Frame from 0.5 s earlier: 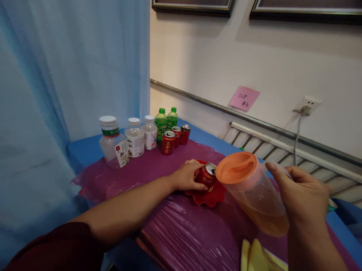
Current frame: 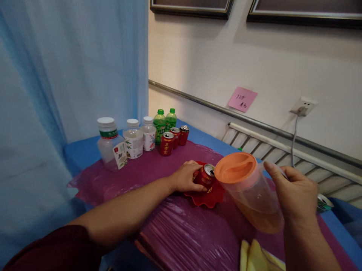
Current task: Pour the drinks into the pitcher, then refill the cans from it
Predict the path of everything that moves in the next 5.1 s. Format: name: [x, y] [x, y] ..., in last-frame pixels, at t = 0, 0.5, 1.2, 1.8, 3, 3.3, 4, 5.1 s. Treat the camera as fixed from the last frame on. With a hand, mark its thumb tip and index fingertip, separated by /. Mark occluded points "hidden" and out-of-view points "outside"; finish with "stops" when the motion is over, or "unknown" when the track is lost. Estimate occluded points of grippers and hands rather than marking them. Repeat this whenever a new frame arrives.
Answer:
clear pitcher with orange lid: [249, 193] [249, 179] [256, 179] [261, 177] stops
red drink can: [206, 177] [206, 177] [204, 175] [204, 173] [233, 175] [312, 219] [327, 212] [326, 215]
left hand: [206, 193]/[208, 172] [206, 193]/[207, 172] [204, 190]/[208, 169] [204, 186]/[206, 165] [205, 184]/[208, 162] [205, 173]/[207, 161] [202, 170]/[204, 162] unknown
right hand: [265, 163]/[276, 184] [282, 163]/[282, 177] [291, 168]/[287, 178] [323, 175]/[339, 177] [227, 178]/[238, 163] [316, 212]/[326, 207] [322, 200]/[339, 210] [167, 167]/[170, 154]

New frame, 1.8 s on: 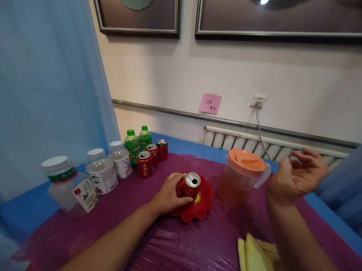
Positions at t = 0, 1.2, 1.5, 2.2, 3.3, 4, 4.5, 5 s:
red drink can: [190, 187] [213, 183] [286, 200] [300, 186] [300, 189] stops
red drink can: [145, 165] [145, 165] [145, 165] [145, 165] [145, 165] [141, 168] [196, 170] [191, 179]
left hand: [192, 200]/[191, 177] [192, 199]/[191, 174] [190, 187]/[191, 173] [187, 185]/[188, 175] unknown
right hand: [281, 161]/[292, 159] [208, 189]/[215, 170] [286, 193]/[294, 186] [294, 177]/[307, 182] [147, 195]/[147, 179] [137, 170]/[144, 160] [197, 178]/[205, 162] [184, 186]/[200, 163]

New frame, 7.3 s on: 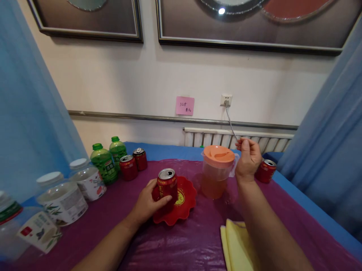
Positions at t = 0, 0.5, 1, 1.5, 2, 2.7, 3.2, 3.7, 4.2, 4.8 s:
clear pitcher with orange lid: [217, 172] [217, 172] [218, 171] [212, 172] [214, 181] [210, 186] stops
red drink can: [168, 187] [167, 187] [168, 189] [170, 189] [173, 193] [175, 195] stops
left hand: [171, 195]/[167, 182] [170, 195]/[167, 182] [171, 196]/[167, 182] [173, 200]/[169, 185] [177, 208]/[171, 191] [177, 212]/[172, 190] stops
right hand: [247, 141]/[242, 141] [235, 154]/[232, 160] [233, 154]/[230, 160] [224, 149]/[230, 158] [217, 153]/[226, 162] [212, 157]/[222, 165] stops

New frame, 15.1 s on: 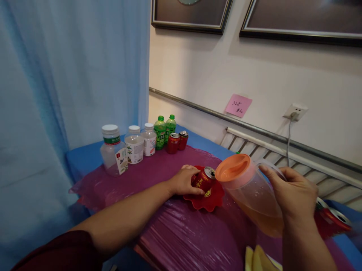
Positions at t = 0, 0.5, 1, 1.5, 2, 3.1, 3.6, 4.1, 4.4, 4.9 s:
clear pitcher with orange lid: [252, 194] [249, 192] [247, 190] [245, 188] [246, 189] [243, 176] [248, 178] [260, 177] stops
red drink can: [205, 180] [205, 179] [203, 178] [202, 177] [203, 177] [202, 173] [201, 171] [201, 172] [204, 172] [205, 174]
left hand: [204, 196]/[203, 178] [205, 195]/[201, 178] [203, 194]/[200, 177] [202, 192]/[202, 174] [203, 192]/[202, 175] [203, 184]/[202, 167] [203, 180]/[201, 165] [204, 183]/[203, 167] [203, 182]/[204, 169] [206, 186]/[206, 170]
right hand: [261, 165]/[269, 178] [261, 163]/[269, 177] [259, 163]/[268, 178] [258, 162]/[268, 178] [258, 162]/[267, 178] [282, 166]/[276, 180] [305, 174]/[290, 179] [219, 167]/[226, 158] [200, 178]/[211, 162] [201, 178]/[209, 165]

